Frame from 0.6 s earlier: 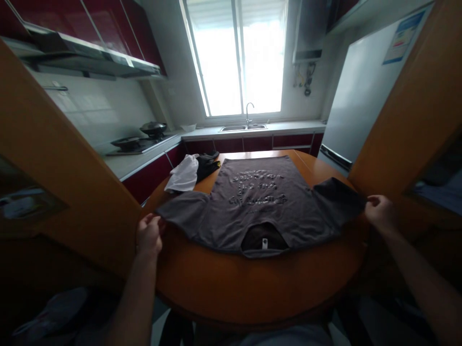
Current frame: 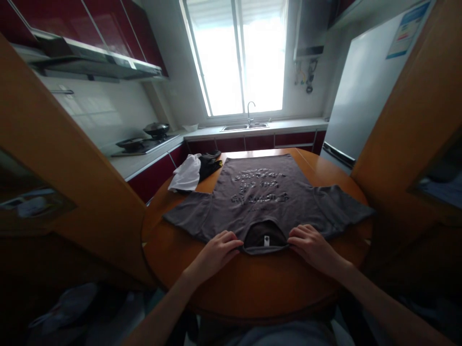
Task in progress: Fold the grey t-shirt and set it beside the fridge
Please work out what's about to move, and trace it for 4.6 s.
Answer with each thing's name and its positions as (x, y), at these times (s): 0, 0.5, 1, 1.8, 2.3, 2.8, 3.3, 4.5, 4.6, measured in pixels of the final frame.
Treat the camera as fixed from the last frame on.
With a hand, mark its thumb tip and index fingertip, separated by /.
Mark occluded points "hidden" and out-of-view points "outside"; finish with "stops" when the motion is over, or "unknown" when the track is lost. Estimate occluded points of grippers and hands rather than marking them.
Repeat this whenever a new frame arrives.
left hand: (240, 252)/(247, 246) (240, 246)/(246, 240) (240, 202)/(236, 194) (231, 200)/(225, 192) (258, 215)/(260, 202) (265, 234)/(268, 211) (260, 225)/(266, 213) (258, 196)/(257, 187) (259, 186)/(258, 179)
right hand: (291, 246)/(288, 248) (291, 245)/(290, 244) (287, 200)/(293, 191) (299, 197)/(312, 191) (274, 207)/(275, 194) (268, 225)/(266, 206) (269, 226)/(264, 209) (269, 195)/(268, 185) (266, 185)/(267, 178)

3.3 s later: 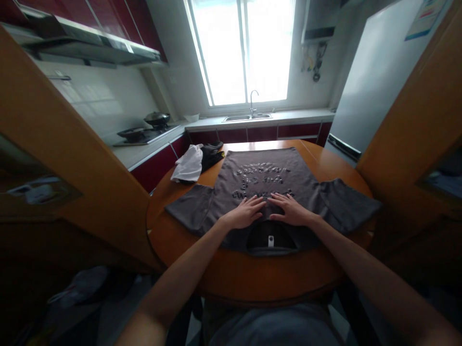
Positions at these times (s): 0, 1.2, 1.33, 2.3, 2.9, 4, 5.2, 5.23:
grey printed t-shirt: (264, 188) (264, 188) (264, 188) (264, 198) (263, 189) stops
left hand: (262, 216)/(268, 205) (260, 188)/(259, 178) (262, 178)/(260, 171) (238, 154)/(232, 152) (256, 171)/(253, 164) (254, 203)/(252, 191) (205, 189)/(201, 185) (200, 190)/(195, 186)
right hand: (271, 217)/(266, 200) (271, 187)/(270, 177) (269, 177)/(269, 170) (286, 152)/(291, 149) (272, 160)/(273, 155) (256, 201)/(254, 191) unknown

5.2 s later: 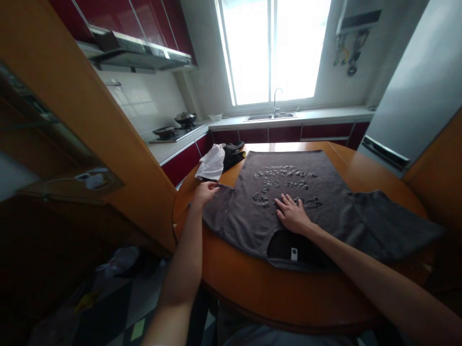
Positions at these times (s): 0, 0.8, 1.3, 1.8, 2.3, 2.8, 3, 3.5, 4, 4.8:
left hand: (222, 188)/(217, 184) (210, 200)/(201, 193) (201, 198)/(199, 190) (199, 199)/(198, 190) (215, 183)/(218, 174) (248, 189)/(254, 186) (262, 202)/(272, 201) (226, 188)/(233, 184) (227, 189)/(233, 186) (237, 191)/(243, 189)

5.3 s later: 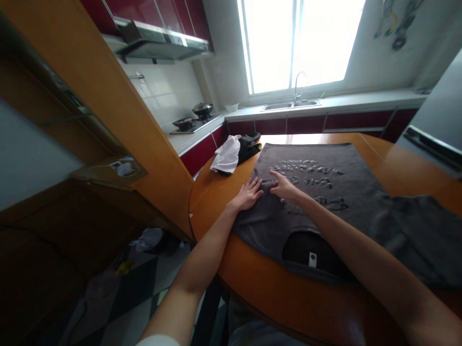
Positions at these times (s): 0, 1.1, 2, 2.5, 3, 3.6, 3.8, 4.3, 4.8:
left hand: (263, 191)/(263, 181) (262, 194)/(261, 185) (254, 192)/(254, 182) (255, 185)/(256, 178) (272, 210)/(270, 196) (255, 199)/(257, 191) (256, 208)/(258, 196) (254, 198)/(258, 192) (263, 185)/(264, 178)
right hand: (272, 192)/(269, 172) (263, 194)/(261, 185) (268, 189)/(267, 181) (273, 184)/(273, 177) (277, 183)/(277, 177) (278, 183)/(276, 175) (279, 183)/(275, 176) (266, 192)/(263, 187) (267, 191)/(262, 185)

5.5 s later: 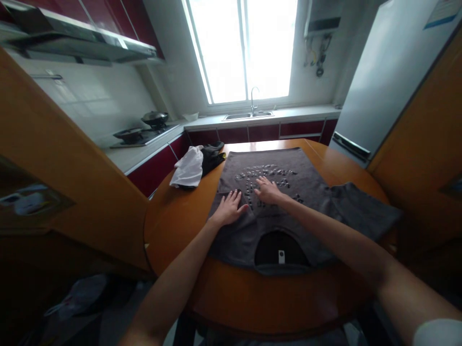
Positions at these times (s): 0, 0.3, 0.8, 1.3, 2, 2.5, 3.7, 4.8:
left hand: (246, 204)/(241, 192) (253, 204)/(248, 191) (274, 209)/(272, 195) (316, 216)/(315, 204) (304, 201)/(310, 197) (303, 199)/(305, 192) (300, 203)/(306, 198) (303, 208)/(306, 199)
right hand: (255, 191)/(255, 182) (297, 197)/(295, 189) (382, 213)/(385, 204) (376, 217)/(383, 210) (360, 203)/(368, 187) (307, 225)/(297, 215) (325, 184)/(325, 187) (311, 193)/(310, 182)

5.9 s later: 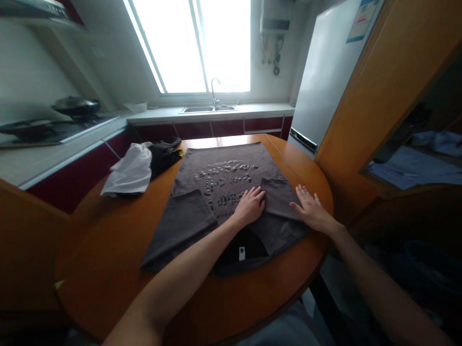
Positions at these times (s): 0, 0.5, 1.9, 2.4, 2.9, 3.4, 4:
left hand: (264, 202)/(266, 193) (264, 201)/(264, 189) (264, 201)/(266, 191) (264, 201)/(266, 191) (265, 198)/(266, 191) (204, 180)/(207, 174) (196, 200)/(198, 192)
right hand: (290, 201)/(295, 187) (267, 189)/(265, 179) (273, 186)/(274, 177) (277, 195)/(274, 183) (285, 213)/(279, 196) (256, 190)/(258, 176) (255, 193)/(250, 181)

